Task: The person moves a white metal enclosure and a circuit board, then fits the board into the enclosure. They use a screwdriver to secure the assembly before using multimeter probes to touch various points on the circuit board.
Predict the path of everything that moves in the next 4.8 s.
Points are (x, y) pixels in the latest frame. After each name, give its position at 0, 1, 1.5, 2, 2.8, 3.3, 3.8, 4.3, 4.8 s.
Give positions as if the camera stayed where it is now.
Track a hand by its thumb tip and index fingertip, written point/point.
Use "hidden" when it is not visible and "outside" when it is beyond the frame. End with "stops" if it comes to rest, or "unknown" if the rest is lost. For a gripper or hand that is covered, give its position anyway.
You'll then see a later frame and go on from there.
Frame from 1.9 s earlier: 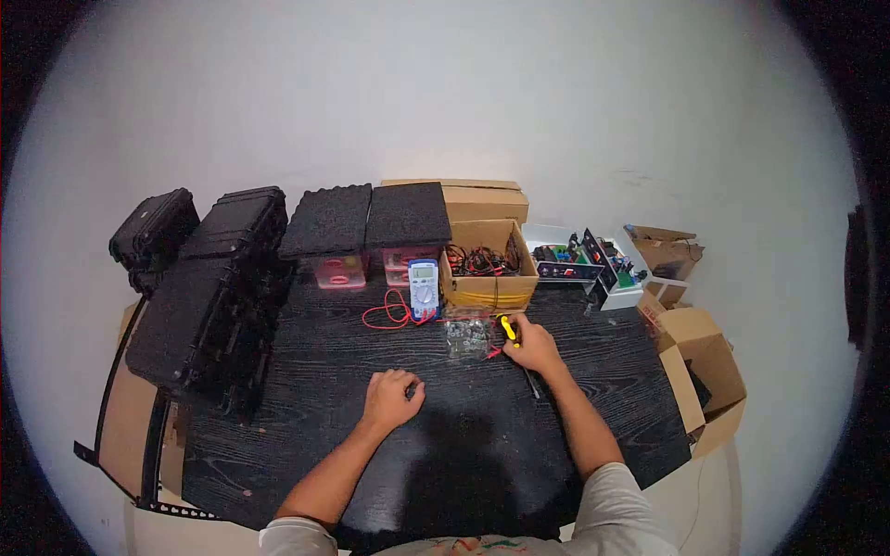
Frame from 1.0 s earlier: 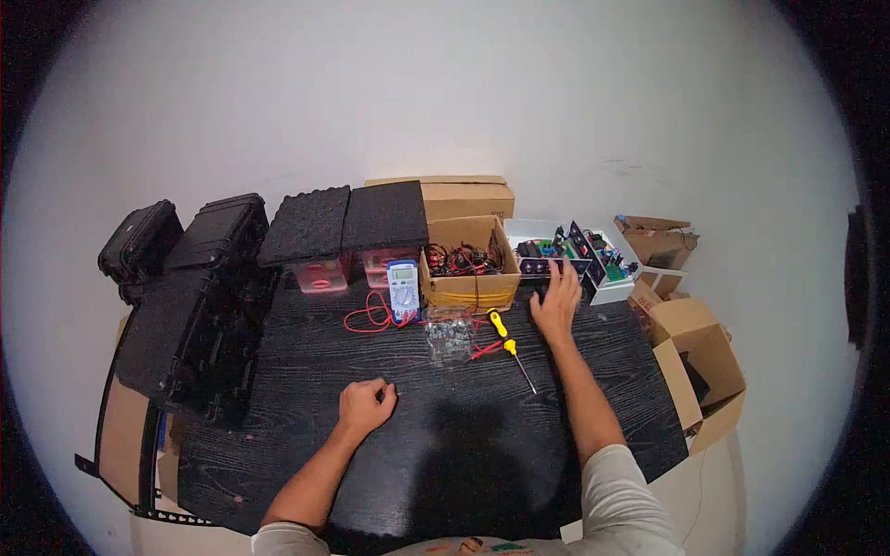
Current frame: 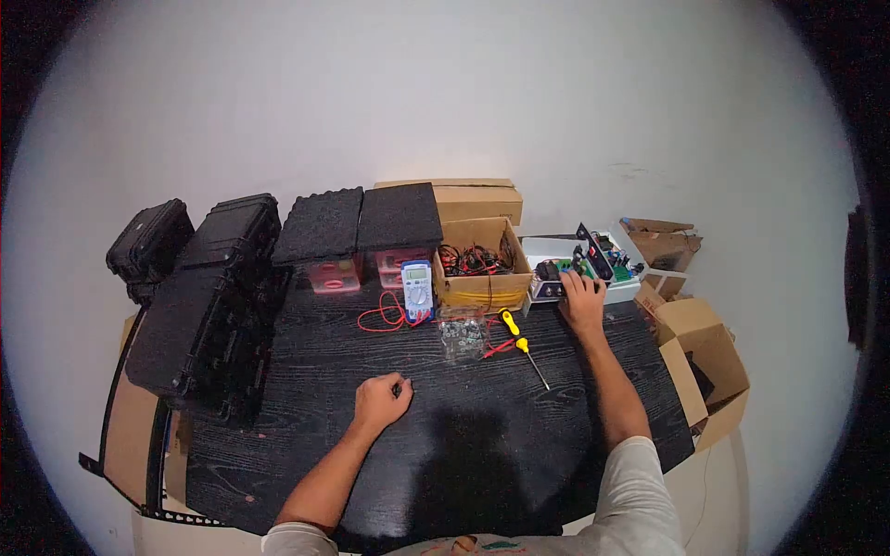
white metal enclosure with green circuit board: (562, 272) (571, 291) (573, 299) (571, 312) (454, 406) stops
white metal cover: (533, 291) (536, 310) (537, 320) (567, 307) stops
right hand: (565, 301)/(564, 273) (579, 324)/(581, 297) (586, 331)/(587, 305) (579, 342)/(576, 322) (467, 446)/(445, 432) (449, 456)/(433, 445) (458, 329)/(461, 322) (451, 338)/(456, 330) (460, 320)/(458, 319)

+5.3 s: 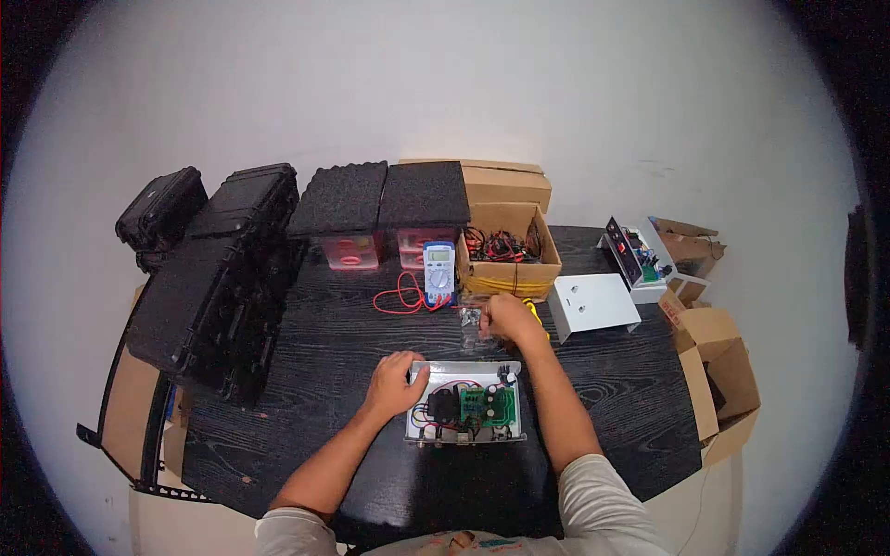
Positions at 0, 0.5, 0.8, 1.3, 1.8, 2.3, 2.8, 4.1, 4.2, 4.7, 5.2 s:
right hand: (488, 330)/(488, 327) (490, 330)/(490, 324) (488, 321)/(491, 314) (486, 320)/(479, 305) (488, 315)/(486, 311) (487, 319)/(489, 313) (421, 360)/(417, 353) (486, 326)/(484, 322) stops

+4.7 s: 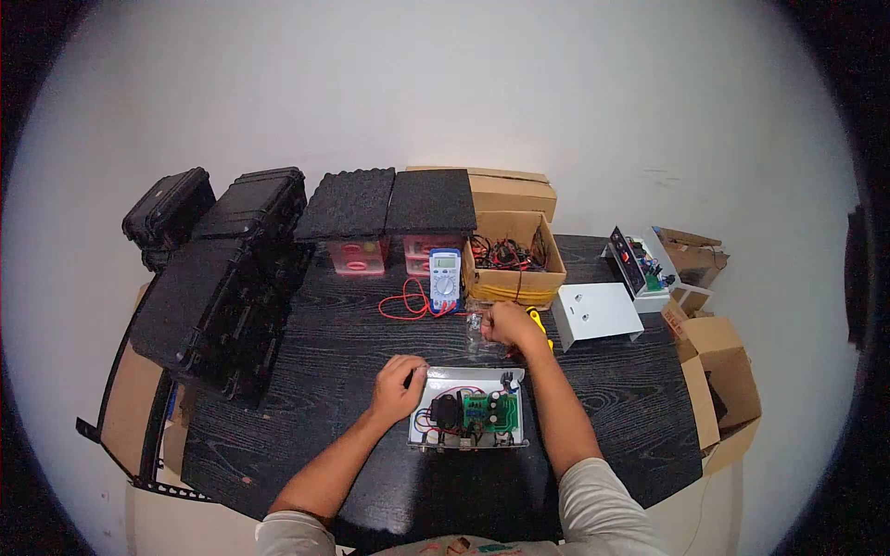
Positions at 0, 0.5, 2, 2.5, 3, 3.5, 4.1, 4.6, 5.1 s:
right hand: (491, 334)/(488, 331) (490, 336)/(489, 333) (496, 321)/(494, 319) (493, 325)/(491, 320) (432, 361)/(429, 354) (428, 366)/(424, 357) (429, 363)/(430, 359) (424, 369)/(426, 361) (419, 365)/(421, 357)

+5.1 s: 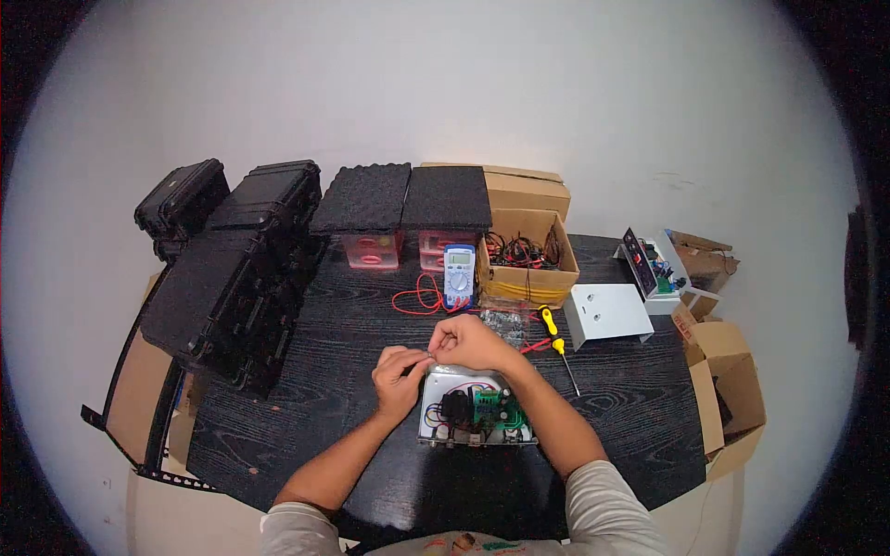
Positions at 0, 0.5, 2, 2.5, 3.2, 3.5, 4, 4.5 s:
left hand: (428, 361)/(422, 355) (420, 355)/(418, 347) (454, 395)/(464, 384) (453, 404)/(456, 388) (443, 420)/(444, 394) stops
right hand: (432, 359)/(434, 352) (433, 355)/(435, 349) (478, 390)/(477, 370) (477, 407)/(469, 390) (475, 408)/(466, 397) (472, 408)/(464, 396) (476, 401)/(463, 394) (479, 400)/(464, 395)

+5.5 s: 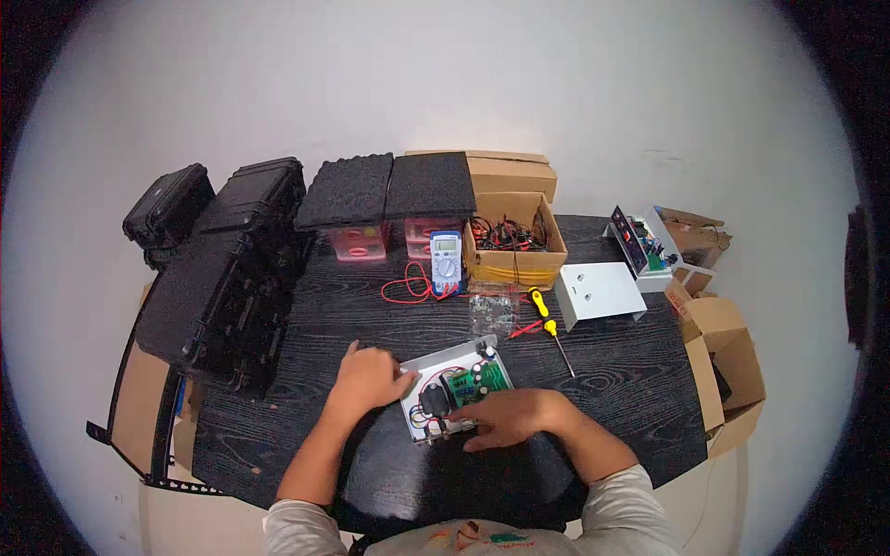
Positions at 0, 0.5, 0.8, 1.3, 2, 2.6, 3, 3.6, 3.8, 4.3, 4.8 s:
white metal enclosure with green circuit board: (455, 388) (452, 387) (442, 379) (440, 383) (443, 378) (453, 332) (448, 339) (431, 345) stops
left hand: (413, 377)/(392, 379) (421, 453)/(413, 438) (451, 449)/(453, 443) (487, 433)/(470, 415) (462, 418)/(464, 410) (458, 392)/(455, 370) (455, 392)/(450, 376) (445, 371)/(448, 342) (444, 371)/(450, 345) stops
right hand: (468, 451)/(456, 426) (472, 405)/(472, 366) (454, 383)/(457, 340) (447, 367)/(447, 331) (507, 325)/(511, 306) (480, 374)/(474, 357) (475, 367)/(472, 361) (461, 368)/(461, 363) (461, 368)/(461, 363) (485, 309)/(485, 307) (484, 290)/(487, 292)

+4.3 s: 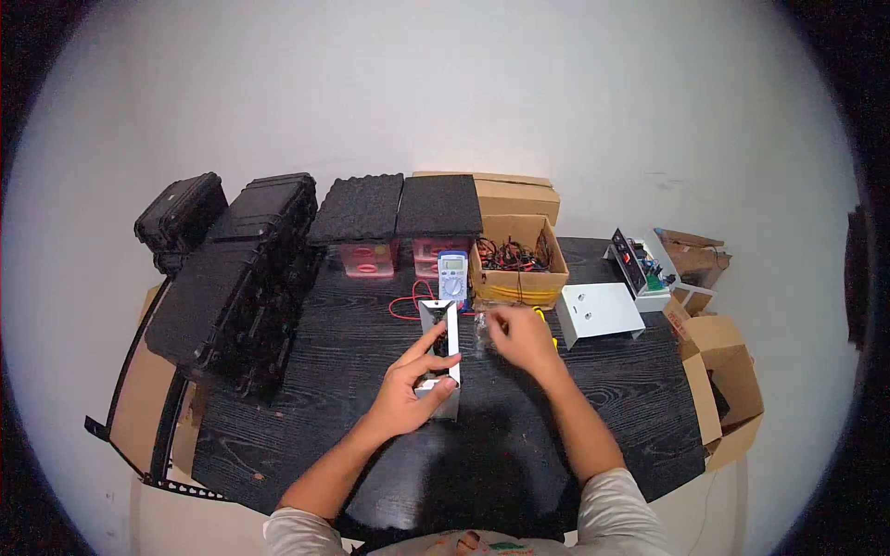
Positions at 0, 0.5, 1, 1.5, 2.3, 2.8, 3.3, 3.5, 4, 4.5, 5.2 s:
right hand: (490, 326)/(490, 323) (488, 308)/(491, 311) (484, 322)/(492, 313) (461, 377)/(461, 373) stops

